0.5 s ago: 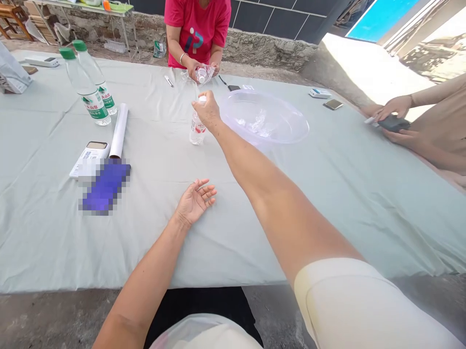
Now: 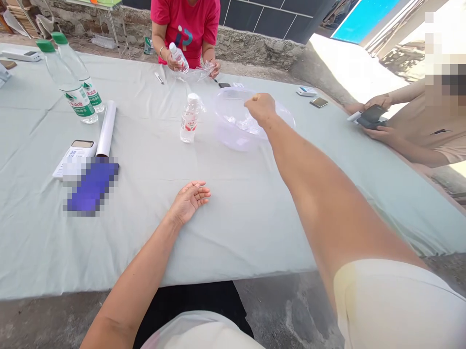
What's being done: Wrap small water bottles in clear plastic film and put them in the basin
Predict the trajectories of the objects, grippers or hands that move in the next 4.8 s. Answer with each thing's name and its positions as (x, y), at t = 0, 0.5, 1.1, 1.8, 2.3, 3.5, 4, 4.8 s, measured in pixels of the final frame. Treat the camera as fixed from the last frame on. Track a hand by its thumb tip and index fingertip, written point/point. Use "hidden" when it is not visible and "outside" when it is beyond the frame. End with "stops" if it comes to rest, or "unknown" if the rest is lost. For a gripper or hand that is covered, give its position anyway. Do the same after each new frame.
clear plastic film sheet: hidden (257, 121) (192, 178) (207, 183) (209, 183) (211, 189) (207, 190) (204, 194)
left hand: (200, 183)/(203, 184) (200, 184)/(203, 183) (202, 182)/(202, 178) (210, 183)/(211, 189) (209, 188)/(204, 189) (205, 198)/(208, 191) (201, 204)/(187, 180) (196, 208)/(180, 177)
right hand: (251, 97)/(247, 109) (253, 113)/(254, 112) (229, 184)/(221, 185) (223, 190)/(216, 197) (234, 183)/(227, 189) (242, 182)/(238, 185) (272, 181)/(269, 183) (251, 240)/(247, 243)

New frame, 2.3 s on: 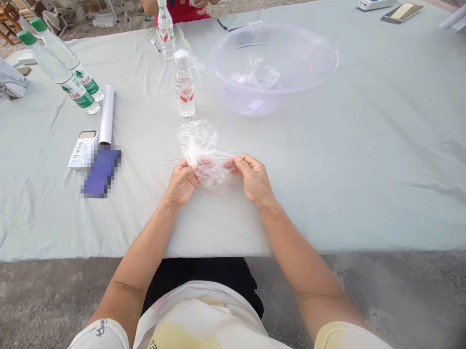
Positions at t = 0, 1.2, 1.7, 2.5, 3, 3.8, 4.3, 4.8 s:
small water bottle with red label: (165, 31) (165, 31) (165, 31) (165, 31) (165, 31) (165, 31) (165, 31) (150, 77)
clear plastic film sheet: (207, 160) (215, 166) (210, 167) (208, 172) (203, 173) (214, 186) (218, 182) (218, 182)
left hand: (200, 165)/(197, 166) (205, 176)/(208, 168) (202, 183)/(187, 159) (198, 188)/(181, 157) (198, 191)/(182, 159) (198, 187)/(191, 154) (157, 88)/(128, 82) (152, 78)/(142, 84)
right hand: (233, 156)/(228, 164) (248, 155)/(244, 158) (291, 148)/(286, 151) (255, 218)/(253, 221) (197, 160)/(190, 157) (203, 191)/(200, 173) (217, 170)/(215, 159) (253, 151)/(243, 145)

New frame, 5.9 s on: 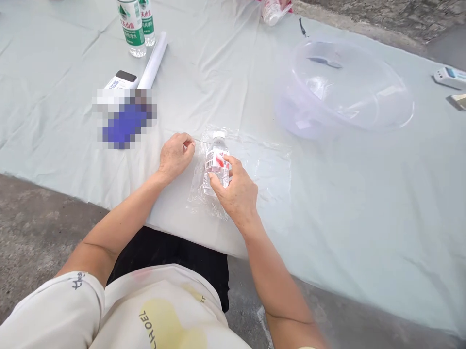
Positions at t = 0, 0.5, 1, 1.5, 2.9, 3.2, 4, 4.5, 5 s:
small water bottle with red label: (216, 165) (215, 165) (212, 167) (207, 173) (240, 184) (246, 184) (253, 178) (269, 188) (290, 212)
clear plastic film sheet: (239, 177) (239, 177) (242, 182) (235, 194) (252, 192) (251, 193) (254, 197) (258, 200) (280, 207)
left hand: (190, 145)/(193, 147) (190, 190)/(181, 191) (187, 196)/(183, 201) (188, 195)/(187, 197) (247, 238)/(248, 230) (242, 247)/(246, 229) (238, 203)/(232, 182) (240, 206)/(258, 200) (276, 272)/(282, 261)
right hand: (211, 174)/(221, 159) (202, 172)/(219, 156) (202, 168)/(215, 147) (200, 148)/(194, 152) (244, 183)/(232, 171) (264, 165)/(244, 156) (276, 152)/(269, 149) (288, 178)/(281, 176) (329, 186)/(328, 177)

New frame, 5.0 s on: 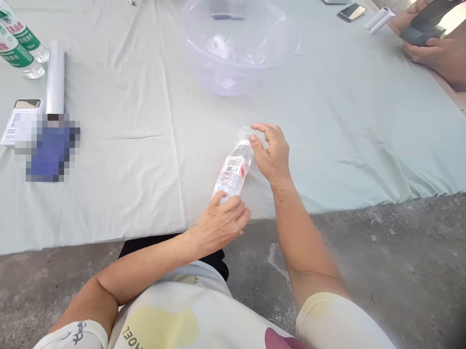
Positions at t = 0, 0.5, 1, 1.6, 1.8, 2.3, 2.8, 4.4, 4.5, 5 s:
small water bottle with red label: (234, 172) (243, 182) (230, 159) (176, 142) (155, 144) (151, 103) (140, 95) (143, 53) stops
clear plastic film sheet: (234, 170) (243, 182) (237, 153) (178, 141) (155, 144) (153, 103) (143, 96) (143, 45) stops
clear plastic film sheet: hidden hidden hidden hidden hidden hidden hidden hidden outside (155, 154)
left hand: (242, 227)/(244, 215) (235, 214)/(228, 189) (203, 190)/(206, 170) (154, 153)/(158, 149) (145, 148)/(149, 147) (133, 136)/(139, 127) (132, 132)/(138, 126) (140, 134)/(143, 132) (140, 133)/(145, 133) (151, 136)/(156, 142)
right hand: (250, 137)/(249, 129) (246, 149)/(247, 151) (254, 111)/(262, 90) (165, 86)/(156, 82) (126, 100)/(103, 98) (140, 38)/(137, 48) (117, 12)/(123, 36) unknown

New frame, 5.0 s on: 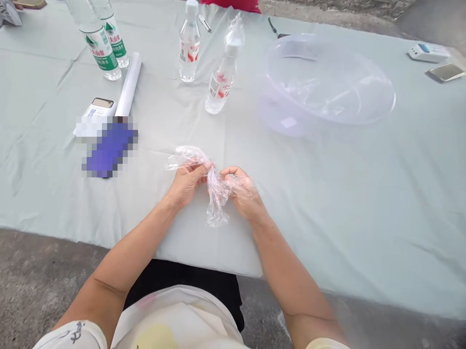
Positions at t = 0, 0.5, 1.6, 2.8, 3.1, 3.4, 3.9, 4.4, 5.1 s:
clear plastic film sheet: (210, 180) (213, 175) (231, 170) (223, 179) (217, 187) (209, 185) (215, 185) (215, 188) (199, 186)
left hand: (215, 164)/(212, 168) (221, 173)/(223, 171) (185, 146)/(191, 153) (209, 177)/(200, 167) (194, 181)/(186, 178) (171, 178)/(163, 158) (199, 203)/(197, 167) (205, 192)/(199, 157) (203, 197)/(197, 155)
right hand: (225, 176)/(224, 175) (222, 186)/(217, 178) (238, 177)/(244, 178) (272, 165)/(265, 166) (248, 182)/(246, 173) (263, 171)/(262, 169) (246, 172)/(246, 173) (250, 158)/(245, 152) (183, 76)/(197, 55)

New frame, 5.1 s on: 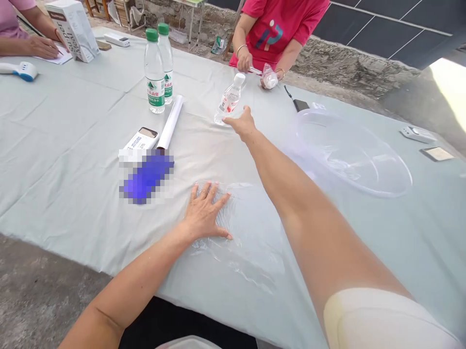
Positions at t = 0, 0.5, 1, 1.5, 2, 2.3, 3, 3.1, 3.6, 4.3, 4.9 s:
small water bottle with red label: (229, 101) (234, 107) (257, 222) (232, 214) (220, 205) (212, 202) (203, 194) stops
clear plastic film sheet: (237, 233) (237, 233) (237, 233) (237, 233) (237, 233) (237, 233) (228, 219) (229, 213) (257, 227) (276, 245) (249, 227)
left hand: (232, 239)/(229, 193) (230, 238)/(228, 192) (230, 237)/(227, 183) (210, 228)/(219, 183) (202, 226)/(212, 178) (194, 223)/(210, 183) (200, 226)/(179, 222) (204, 227)/(183, 221) (236, 235)/(214, 229) (233, 240)/(211, 216) (214, 245)/(213, 250)
right hand: (223, 120)/(238, 106) (227, 116)/(233, 114) (266, 212)/(249, 216) (232, 211)/(224, 216) (215, 204)/(218, 213) (204, 200)/(211, 212) (249, 218)/(251, 203) (251, 231)/(256, 206) (271, 252)/(275, 217) (317, 223)/(299, 209) (225, 172)/(226, 169)

